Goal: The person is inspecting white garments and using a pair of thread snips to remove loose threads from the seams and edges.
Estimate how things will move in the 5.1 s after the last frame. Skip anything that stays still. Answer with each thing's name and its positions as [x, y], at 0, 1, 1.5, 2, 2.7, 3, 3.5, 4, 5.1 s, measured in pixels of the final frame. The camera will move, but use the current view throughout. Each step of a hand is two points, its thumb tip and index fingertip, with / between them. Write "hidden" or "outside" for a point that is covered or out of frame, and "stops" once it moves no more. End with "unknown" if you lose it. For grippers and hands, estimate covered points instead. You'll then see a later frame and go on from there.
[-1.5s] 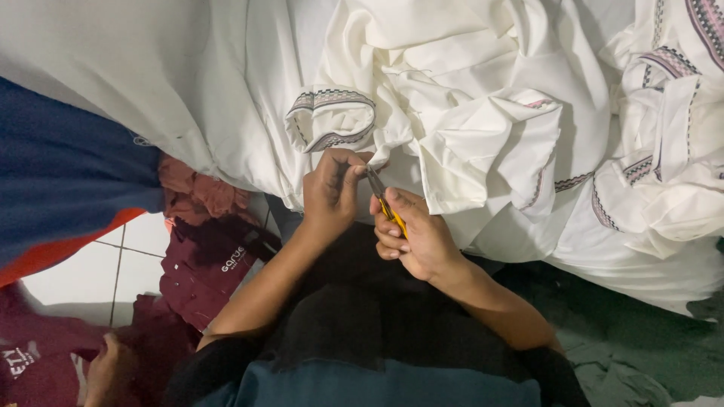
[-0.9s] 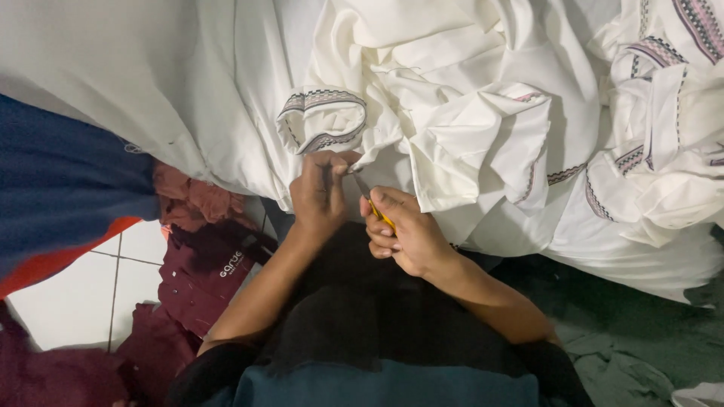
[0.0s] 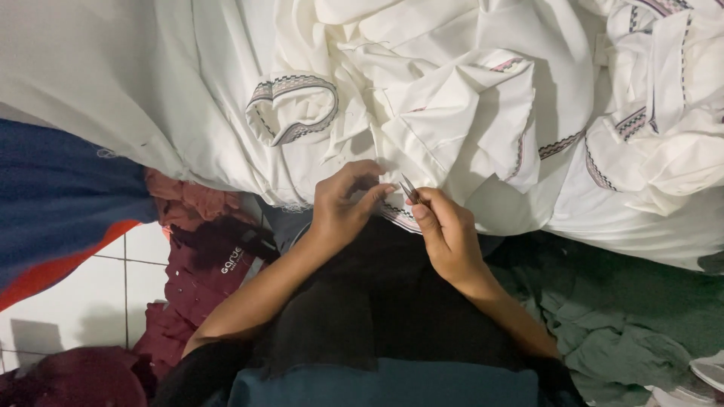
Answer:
yellow-handled thread snips: [413, 194] [413, 207] [416, 207] [409, 209] [407, 201] [404, 199] [402, 199] [412, 204] [422, 195]
left hand: [391, 187]/[376, 172] [382, 176]/[379, 169] [387, 168]/[387, 163] [378, 172]/[379, 177] [378, 167]/[379, 165] [377, 167]/[379, 170] [372, 171]/[377, 175] [382, 174]/[373, 164] [383, 179]/[391, 189]
right hand: [417, 205]/[408, 200] [418, 195]/[400, 209] [420, 193]/[403, 207] [414, 193]/[397, 210] [410, 184]/[396, 202] [405, 181]/[392, 203] [403, 184]/[391, 204] [415, 190]/[398, 208] [403, 186]/[417, 173]

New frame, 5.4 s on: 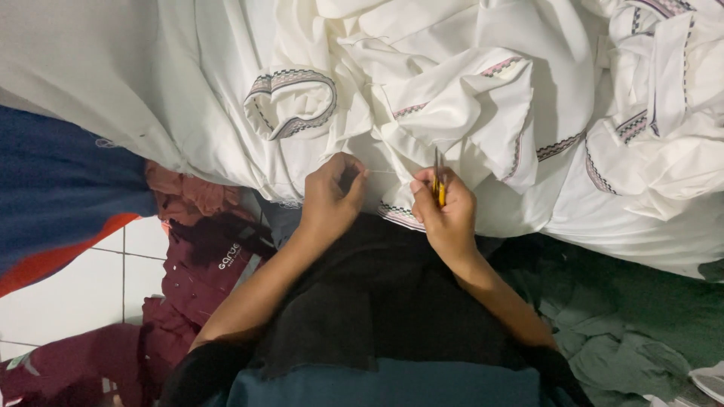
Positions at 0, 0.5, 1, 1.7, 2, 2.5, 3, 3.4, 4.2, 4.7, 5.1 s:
yellow-handled thread snips: [439, 182] [451, 168] [453, 170] [447, 181] [439, 184] [445, 179] [443, 177] [448, 176] [425, 207] [427, 200] [430, 197]
left hand: [363, 174]/[361, 173] [375, 186]/[375, 168] [388, 176]/[387, 183] [402, 170]/[400, 177] [402, 175]/[398, 175] [393, 180]/[393, 181] [404, 178]/[402, 178] [408, 178]/[407, 180] [416, 174]/[416, 175] stops
right hand: [416, 183]/[418, 180] [428, 177]/[424, 174] [431, 175]/[425, 172] [425, 179]/[420, 177] [415, 183]/[414, 180] [420, 178]/[417, 178] [421, 177]/[417, 177] [425, 177]/[422, 176] [436, 217]/[413, 217] [433, 205]/[416, 211] [433, 202]/[414, 206]

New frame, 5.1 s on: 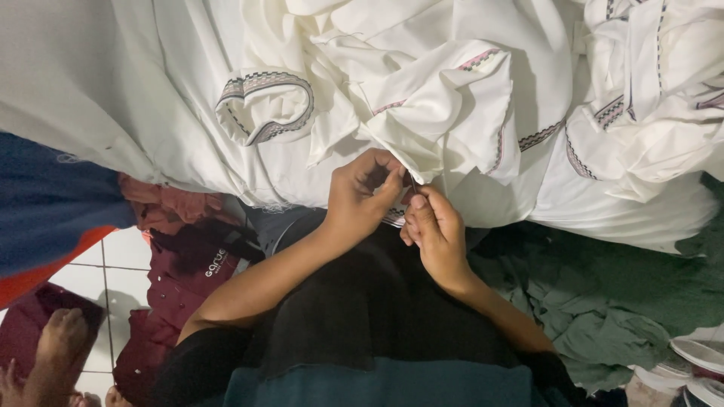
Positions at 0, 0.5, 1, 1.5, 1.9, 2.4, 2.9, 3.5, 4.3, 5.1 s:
yellow-handled thread snips: [416, 194] [428, 223] [415, 198] [454, 165] [437, 191] [481, 196] [505, 195] [531, 145] [512, 123] [512, 113]
left hand: [403, 171]/[402, 174] [388, 183]/[386, 185] [370, 186]/[380, 179] [359, 168]/[356, 162] [368, 151]/[363, 136] [313, 133]/[304, 133] [314, 139]/[306, 143] [324, 59]/[307, 61] [387, 131]/[408, 116] [387, 116]/[385, 119]
right hand: [420, 200]/[401, 204] [388, 219]/[416, 197] [404, 183]/[405, 175] [436, 167]/[433, 189] [411, 188]/[416, 188] [454, 180]/[463, 179] [480, 170]/[492, 171] [505, 151]/[499, 155] [488, 126]/[484, 127] [487, 116]/[483, 121]

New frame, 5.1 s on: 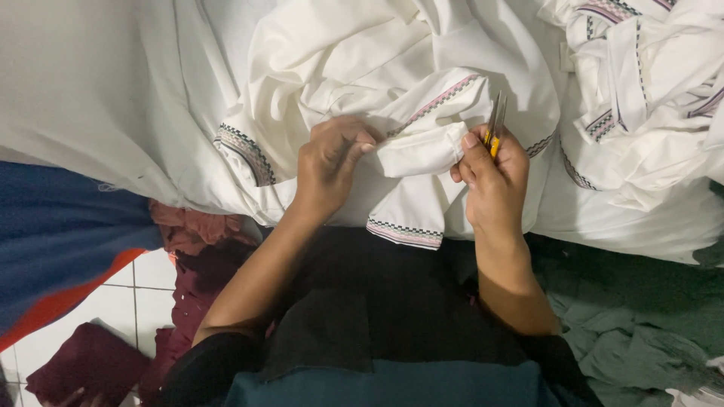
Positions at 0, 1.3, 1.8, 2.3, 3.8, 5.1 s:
yellow-handled thread snips: [494, 131] [491, 130] [436, 189] [387, 179] [380, 185] [380, 186]
left hand: [377, 140]/[375, 142] [364, 142]/[362, 147] [361, 146]/[360, 153] [358, 152]/[355, 159] [356, 155]/[352, 162] [357, 159]/[354, 166]
right hand: [471, 135]/[469, 139] [466, 135]/[463, 139] [427, 191]/[417, 173] [386, 183]/[368, 175] [382, 174]/[384, 195] [384, 173]/[384, 195]

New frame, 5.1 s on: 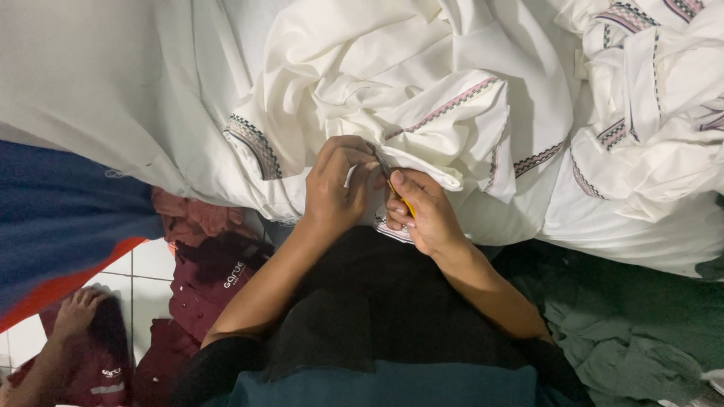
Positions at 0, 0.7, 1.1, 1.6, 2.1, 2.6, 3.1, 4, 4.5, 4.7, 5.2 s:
yellow-handled thread snips: [391, 184] [394, 189] [392, 186] [390, 184] [440, 192] [435, 180] [427, 182] [418, 181] [414, 167] [416, 162] [385, 185]
left hand: [372, 156]/[369, 163] [371, 155]/[368, 162] [370, 157]/[367, 163] [369, 158]/[366, 165] [288, 178]/[298, 188] [371, 159]/[377, 136] [363, 143]/[356, 138] [360, 204]/[347, 212] [364, 146]/[367, 142] [357, 144]/[362, 148] [341, 148]/[343, 155]
right hand: [397, 172]/[395, 194] [398, 180]/[380, 185] [398, 176]/[383, 189] [395, 174]/[384, 187] [414, 190]/[426, 167] [417, 172]/[434, 151] [414, 177]/[422, 155] [398, 181]/[405, 156] [386, 167]/[410, 137] [392, 162]/[411, 138] [391, 185]/[373, 183]

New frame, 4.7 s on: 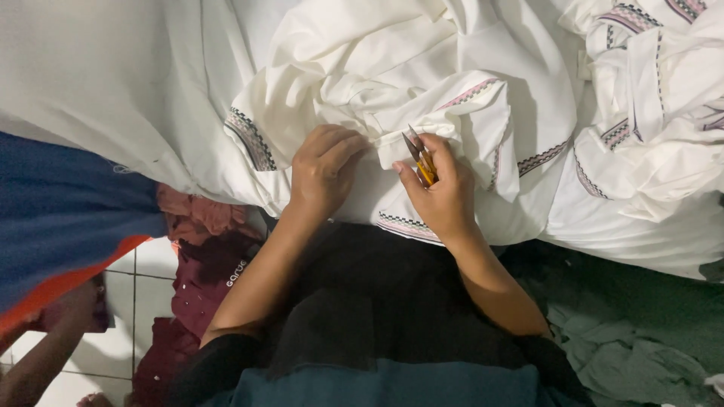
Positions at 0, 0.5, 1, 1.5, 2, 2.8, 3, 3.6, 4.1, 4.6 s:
yellow-handled thread snips: [422, 161] [391, 182] [381, 190] [381, 187] [382, 188] [385, 187] [386, 187] [390, 192] [384, 189] [386, 188]
left hand: [363, 142]/[369, 145] [348, 146]/[350, 152] [351, 150]/[350, 157] [353, 151]/[351, 158] [354, 152]/[352, 159] stops
right hand: [398, 160]/[417, 136] [397, 183]/[379, 181] [386, 175]/[366, 192] [385, 173]/[367, 191] [386, 173]/[368, 190] [388, 172]/[370, 190] [389, 173]/[370, 191] [397, 179]/[376, 194] [390, 175]/[369, 192] [390, 175]/[372, 192]

